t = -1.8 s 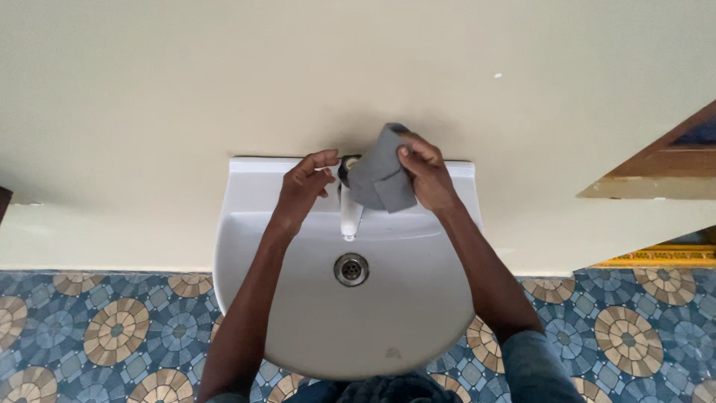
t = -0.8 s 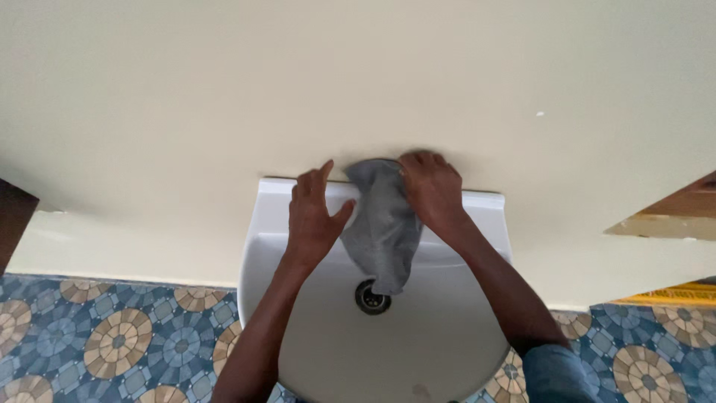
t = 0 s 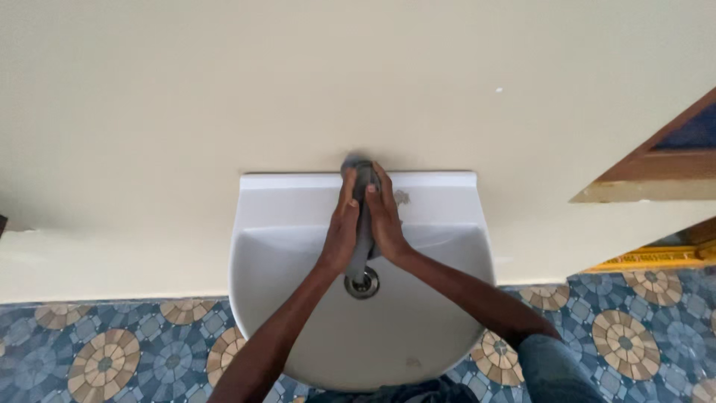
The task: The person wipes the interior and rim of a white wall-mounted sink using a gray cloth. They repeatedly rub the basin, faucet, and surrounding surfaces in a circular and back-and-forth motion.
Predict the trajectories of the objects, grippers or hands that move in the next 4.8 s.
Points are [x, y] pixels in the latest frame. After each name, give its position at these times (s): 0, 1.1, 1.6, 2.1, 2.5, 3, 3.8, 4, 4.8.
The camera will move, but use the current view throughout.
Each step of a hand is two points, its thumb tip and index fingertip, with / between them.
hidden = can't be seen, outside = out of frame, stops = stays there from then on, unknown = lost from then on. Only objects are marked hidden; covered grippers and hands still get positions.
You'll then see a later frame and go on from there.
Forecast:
gray cloth: [361, 213] [364, 199] [358, 214] [356, 234] [375, 182] [389, 213] [404, 209] [418, 210] [429, 197]
left hand: [351, 195]/[348, 168] [361, 191]/[350, 160] [341, 182]/[345, 164] [306, 174]/[336, 168] [310, 174]/[330, 167] [328, 179]/[337, 174] [334, 184]/[337, 180] [331, 183]/[331, 177] [336, 188]/[332, 177]
right hand: [373, 183]/[373, 162] [358, 188]/[359, 157] [357, 192]/[350, 167] [365, 199]/[367, 203] [388, 165]/[384, 171] [380, 161]/[373, 162] [410, 204]/[397, 187] [422, 207]/[421, 193] [451, 206]/[443, 182]

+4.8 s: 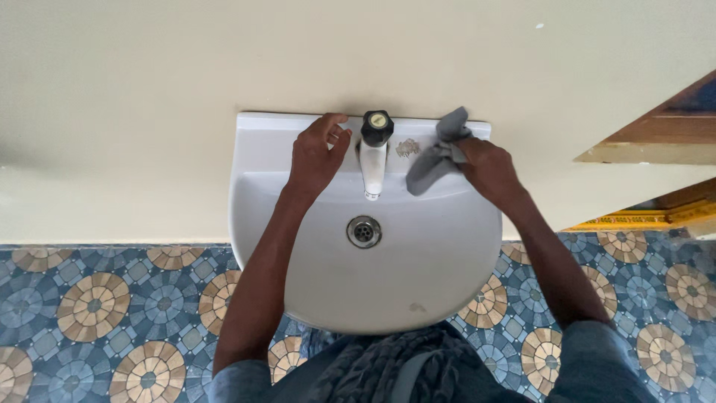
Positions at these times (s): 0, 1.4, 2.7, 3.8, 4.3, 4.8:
gray cloth: [439, 153] [455, 155] [249, 241] [240, 178] [245, 285] [221, 157]
left hand: [348, 134]/[344, 122] [268, 113]/[244, 99] [194, 158]/[201, 136] [220, 176]/[235, 158] [244, 322]/[223, 270] [197, 253]/[169, 209]
right hand: [460, 164]/[455, 139] [455, 180]/[462, 154] [266, 262]/[250, 231] [239, 221]/[222, 200] [251, 339]/[242, 329] [250, 210]/[228, 182]

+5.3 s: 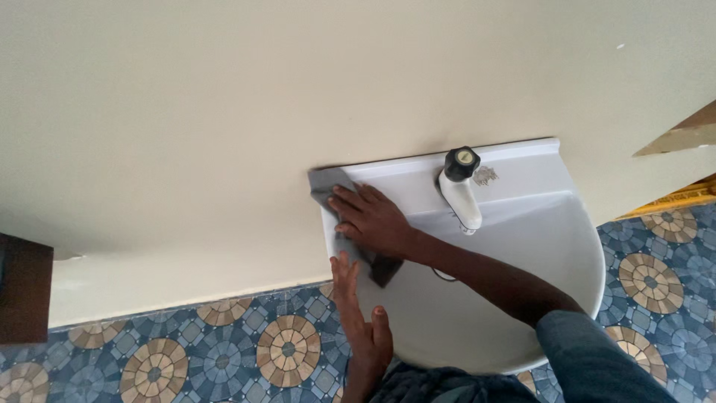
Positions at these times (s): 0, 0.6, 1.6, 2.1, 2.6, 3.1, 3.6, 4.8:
gray cloth: [341, 207] [409, 205] [420, 246] [430, 251] [403, 272] [381, 267] [385, 208] [370, 286]
left hand: [376, 300]/[352, 265] [378, 300]/[356, 267] [415, 254]/[387, 222] [416, 261]/[421, 260] [385, 255]/[396, 266] [340, 258]/[356, 270] [380, 203]/[377, 188] [408, 311]/[358, 281]
right hand: [341, 229]/[334, 200] [417, 254]/[400, 217] [435, 251]/[412, 229] [447, 245]/[442, 226] [422, 224]/[400, 232] [418, 235]/[404, 237] [403, 247]/[393, 231] [379, 306]/[366, 275]

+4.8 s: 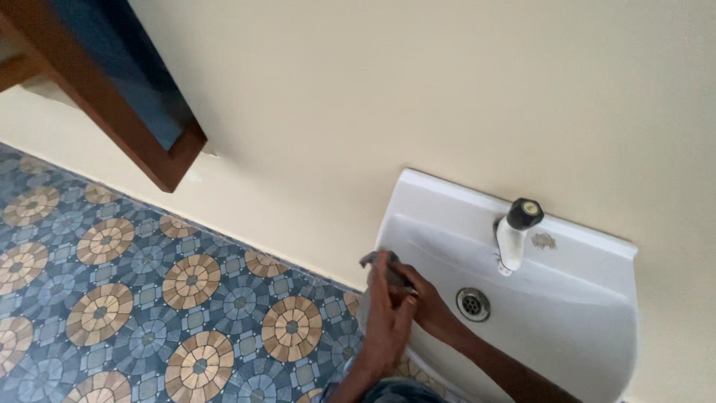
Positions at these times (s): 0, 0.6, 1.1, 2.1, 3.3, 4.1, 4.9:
gray cloth: [389, 270] [415, 269] [413, 252] [446, 349] [541, 234] [604, 318] [369, 221]
left hand: [411, 296]/[382, 253] [402, 261]/[385, 233] [397, 261]/[381, 234] [390, 254]/[384, 234] [373, 259]/[371, 241] [370, 267]/[356, 240] [347, 259]/[346, 236]
right hand: [390, 295]/[391, 268] [410, 292]/[406, 275] [407, 270]/[402, 254] [462, 369]/[449, 365] [510, 258]/[513, 237] [573, 359]/[567, 334] [371, 269]/[354, 246]

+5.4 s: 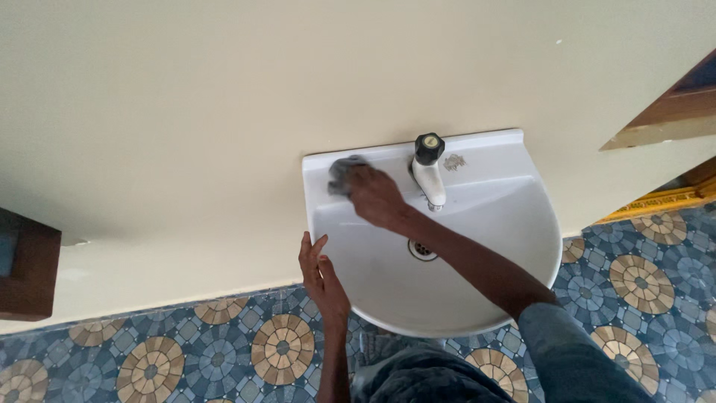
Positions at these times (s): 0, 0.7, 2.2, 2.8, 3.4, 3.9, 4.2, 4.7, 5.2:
gray cloth: [346, 175] [314, 240] [539, 170] [460, 156] [461, 145] [427, 132] [440, 158] [430, 162] [439, 163]
left hand: [320, 258]/[322, 239] [305, 284]/[296, 260] [449, 304]/[436, 285] [385, 235]/[377, 198] [374, 205]/[365, 174] [460, 154]/[456, 126] [430, 142]/[435, 133] [435, 170]/[435, 146] [441, 166]/[438, 145]
right hand: [357, 197]/[348, 184] [328, 258]/[302, 250] [553, 178]/[547, 162] [453, 191]/[445, 172] [468, 161]/[464, 142] [462, 157]/[447, 124] [460, 143]/[446, 127] [441, 176]/[438, 165] [443, 170]/[440, 161]

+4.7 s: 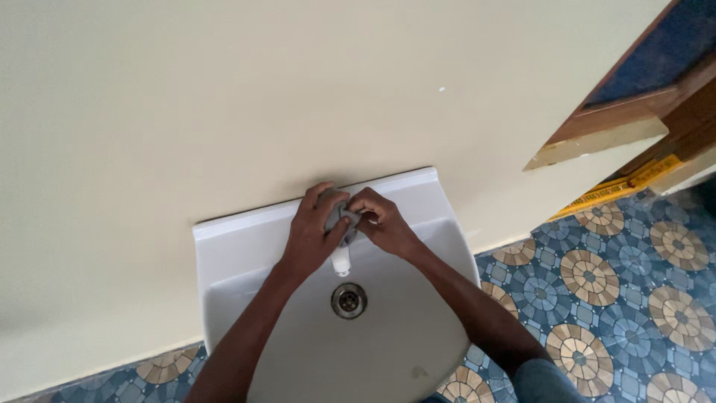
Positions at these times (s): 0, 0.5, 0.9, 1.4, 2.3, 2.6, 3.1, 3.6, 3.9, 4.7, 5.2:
gray cloth: [341, 214] [353, 212] [331, 191] [340, 204] [340, 198] [342, 199] [334, 209] [357, 208] [398, 199] [418, 193] [370, 200]
left hand: [345, 224]/[342, 199] [351, 219]/[345, 197] [320, 177]/[332, 179] [325, 190]/[333, 190] [326, 186]/[336, 181] [333, 194]/[324, 173] [312, 201]/[315, 197] [306, 200]/[315, 200] [313, 203]/[318, 195] [406, 214]/[395, 184] [414, 202]/[394, 196]
right hand: [359, 224]/[353, 214] [363, 215]/[358, 207] [363, 202]/[357, 196] [364, 209]/[355, 207] [364, 195]/[361, 181] [348, 229]/[345, 208] [349, 216]/[344, 187] [382, 222]/[373, 209] [410, 217]/[412, 197] [384, 211]/[377, 193] [419, 194]/[416, 182]

